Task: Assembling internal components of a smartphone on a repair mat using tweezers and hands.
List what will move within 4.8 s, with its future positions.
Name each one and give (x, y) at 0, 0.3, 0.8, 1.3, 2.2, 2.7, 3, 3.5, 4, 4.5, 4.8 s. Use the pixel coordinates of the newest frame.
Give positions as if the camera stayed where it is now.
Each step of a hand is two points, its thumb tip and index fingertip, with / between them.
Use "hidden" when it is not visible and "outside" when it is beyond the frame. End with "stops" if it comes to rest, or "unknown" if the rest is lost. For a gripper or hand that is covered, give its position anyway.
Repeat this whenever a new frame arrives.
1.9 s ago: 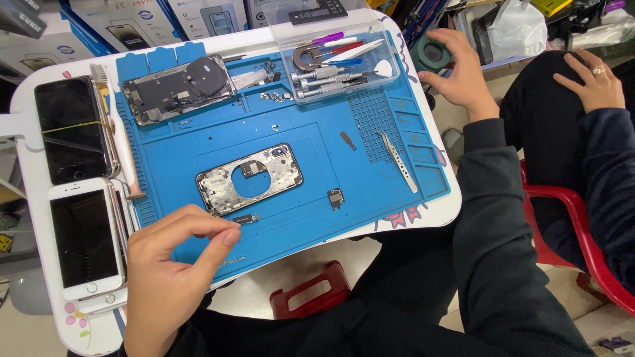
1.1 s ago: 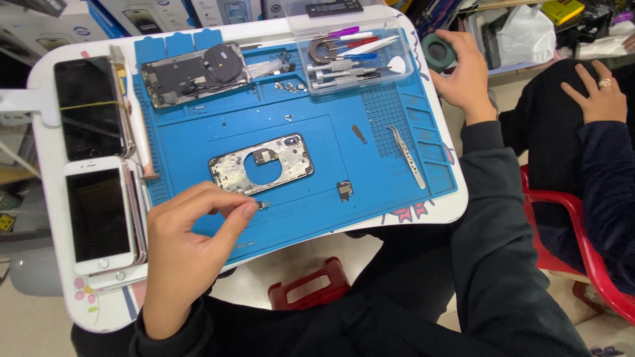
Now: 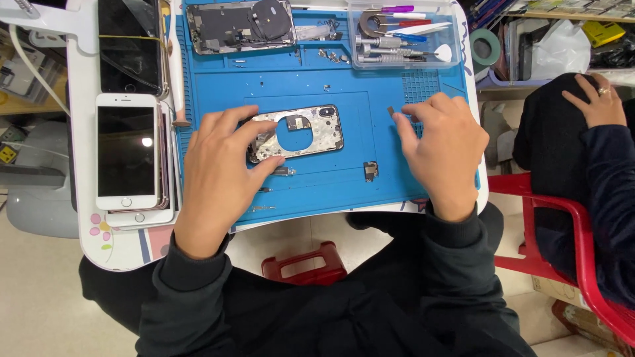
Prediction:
small flat black scraper blade: (392, 113) (392, 113) (392, 113) (392, 113) (392, 113) (391, 118) (391, 120) (392, 117) (351, 136) (347, 142) (343, 131)
left hand: (279, 159)/(271, 124) (280, 160)/(274, 126) (279, 158)/(280, 130) (281, 157)/(280, 130) (281, 158)/(284, 132) (282, 158)/(282, 127) (284, 158)/(276, 121) (298, 153)/(288, 119) (311, 151)/(311, 148) stops
right hand: (397, 112)/(404, 113) (395, 112)/(397, 113) (382, 125)/(380, 125) (378, 127)/(376, 128) (396, 113)/(398, 114) (397, 120)/(398, 124) (400, 125)/(401, 127) (398, 120)/(400, 124) (357, 138)/(352, 135) (352, 145)/(349, 141) (348, 132)/(347, 132)

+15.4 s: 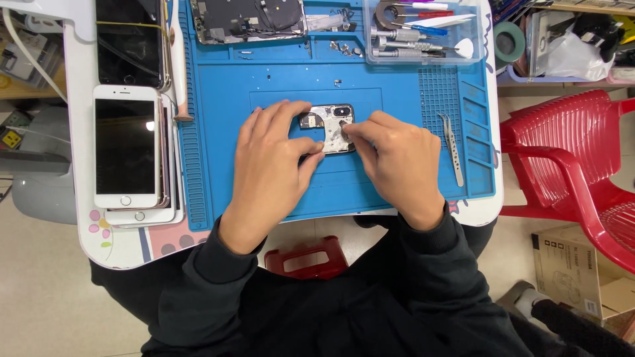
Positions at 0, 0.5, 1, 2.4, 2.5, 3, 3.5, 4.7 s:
small flat black scraper blade: (343, 125) (347, 119) (345, 142) (446, 101) (449, 102) (461, 111) (448, 123) (437, 117)
left hand: (319, 155)/(320, 151) (319, 155)/(318, 151) (336, 152)/(332, 132) (289, 125)/(290, 121) (284, 119)/(284, 121) (295, 40)/(281, 59) (284, 44)/(285, 59) (309, 26)/(288, 48)
right hand: (355, 130)/(348, 132) (361, 121)/(351, 123) (354, 143)/(350, 143) (457, 99)/(456, 98) (461, 100)/(459, 100) (474, 110)/(473, 112) (463, 120)/(461, 126) (449, 117)/(448, 120)

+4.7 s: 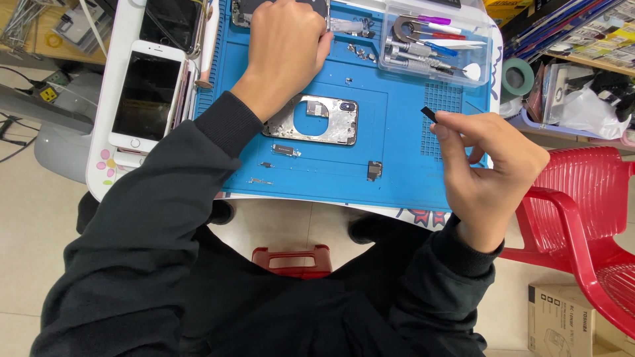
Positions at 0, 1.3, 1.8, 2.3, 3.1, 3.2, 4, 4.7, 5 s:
small flat black scraper blade: (430, 114) (419, 110) (361, 115) (299, 124) (299, 126) (296, 128) (293, 130) (288, 111) (288, 106)
left hand: (333, 28)/(310, 44) (313, 94)/(311, 76) (275, 131)/(271, 94) (270, 132)/(279, 88) (272, 132)/(282, 126) (272, 131)/(280, 128) (269, 131)/(281, 104) (270, 131)/(278, 98) (271, 131)/(278, 97)
right hand: (441, 116)/(438, 117) (430, 112)/(429, 102) (371, 118)/(365, 116) (312, 123)/(303, 126) (310, 121)/(309, 130) (307, 126)/(306, 131) (298, 137)/(299, 139) (299, 119)/(292, 116) (299, 115)/(291, 113)

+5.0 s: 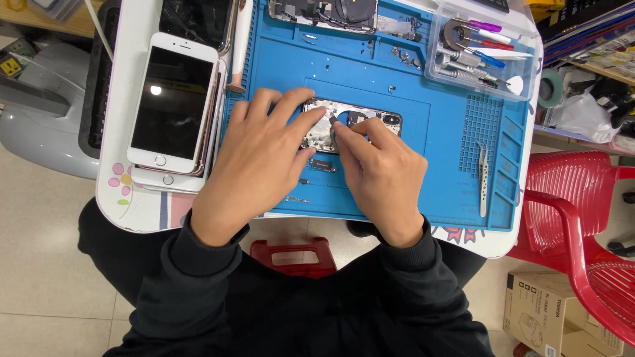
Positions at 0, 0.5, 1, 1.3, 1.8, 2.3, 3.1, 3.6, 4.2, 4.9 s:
small flat black scraper blade: (332, 121) (331, 122) (334, 120) (334, 119) (377, 128) (514, 85) hidden hidden hidden hidden
left hand: (310, 146)/(321, 109) (309, 145)/(322, 113) (311, 148)/(319, 92) (311, 149)/(320, 93) (313, 151)/(316, 95) (312, 148)/(313, 100) stops
right hand: (343, 130)/(336, 128) (343, 129)/(336, 129) (344, 128)/(338, 128) (344, 128)/(337, 129) (388, 135)/(387, 133) (526, 88)/(530, 78) (455, 14)/(451, 18) (446, 15)/(447, 14) (451, 24)/(445, 18) (464, 29)/(451, 21)

